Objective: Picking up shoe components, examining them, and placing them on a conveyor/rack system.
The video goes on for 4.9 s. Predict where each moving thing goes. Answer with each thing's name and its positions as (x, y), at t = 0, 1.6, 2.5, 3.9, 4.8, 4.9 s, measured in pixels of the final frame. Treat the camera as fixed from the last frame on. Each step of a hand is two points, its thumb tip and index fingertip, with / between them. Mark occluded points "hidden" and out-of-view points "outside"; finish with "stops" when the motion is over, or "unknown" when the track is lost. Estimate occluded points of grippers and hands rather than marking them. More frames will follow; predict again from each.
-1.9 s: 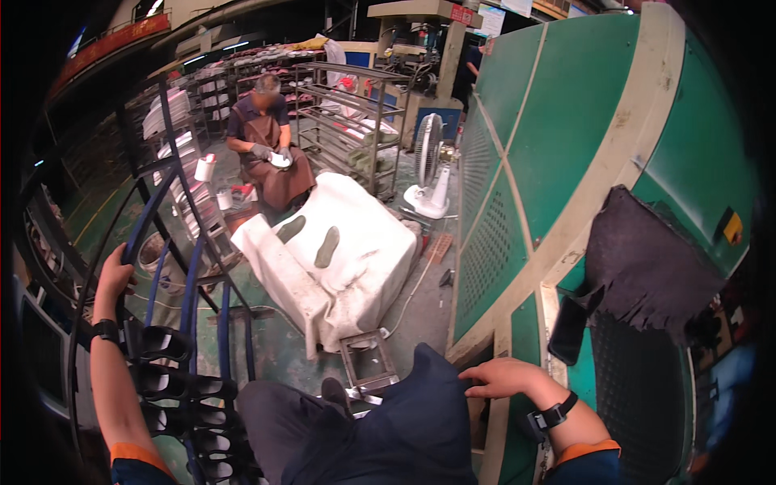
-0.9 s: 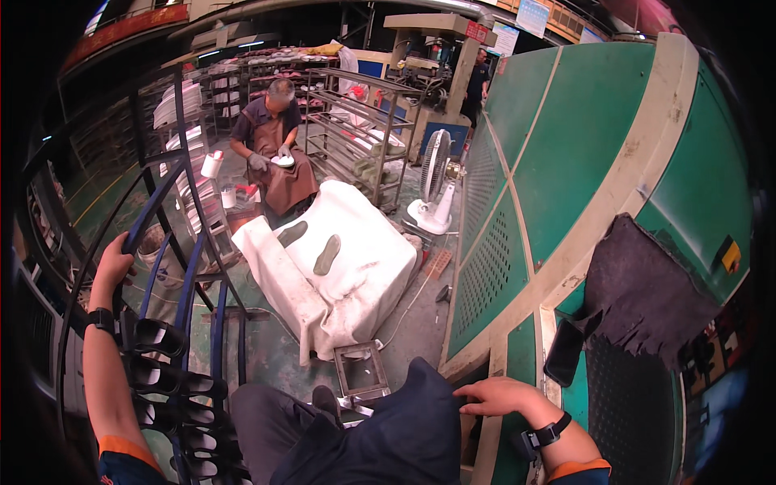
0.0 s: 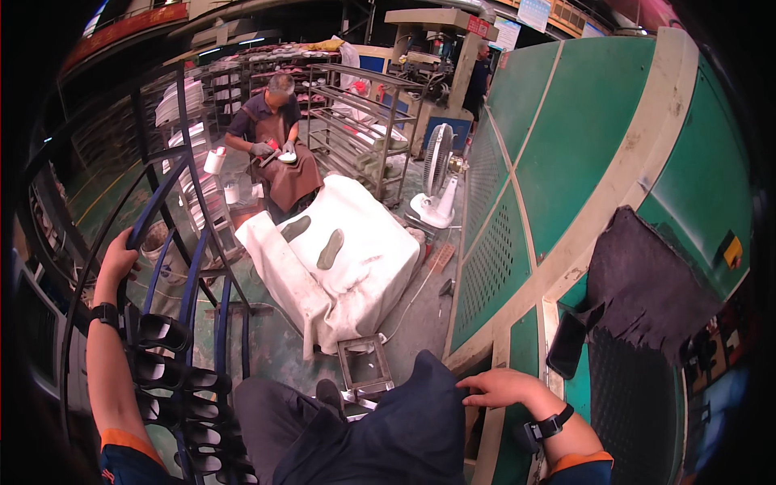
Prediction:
left hand: (133, 256)/(132, 227) (130, 257)/(130, 228) (131, 255)/(131, 226) (131, 249)/(129, 225) (128, 238)/(127, 222) (128, 240)/(126, 222)

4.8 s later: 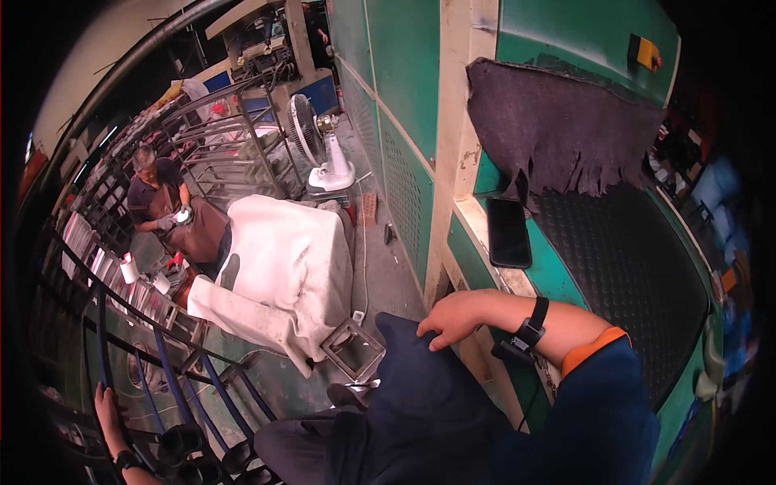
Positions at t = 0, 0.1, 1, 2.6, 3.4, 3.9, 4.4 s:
right hand: (435, 350)/(423, 334) (434, 350)/(423, 333) (434, 347)/(421, 331) (431, 350)/(419, 335) (431, 347)/(419, 331) (428, 349)/(415, 333) (551, 173)/(535, 162)

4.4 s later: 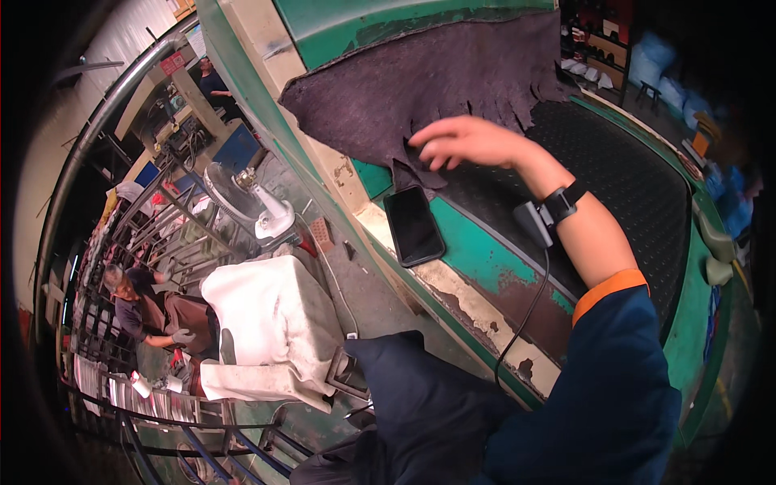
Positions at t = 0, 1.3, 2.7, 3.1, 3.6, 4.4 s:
black slip-on shoe: hidden (472, 142) (366, 429) (381, 431) (374, 439) (370, 449)
left hand: outside/(238, 479) (311, 457)/(291, 457) (339, 457)/(359, 429) (356, 450)/(373, 435) (339, 437)/(357, 427) (325, 404)/(337, 401)
right hand: (430, 148)/(415, 143) (448, 134)/(457, 125) (333, 337)/(324, 352) (348, 372)/(347, 380) (345, 384)/(340, 390) (327, 412)/(331, 421)

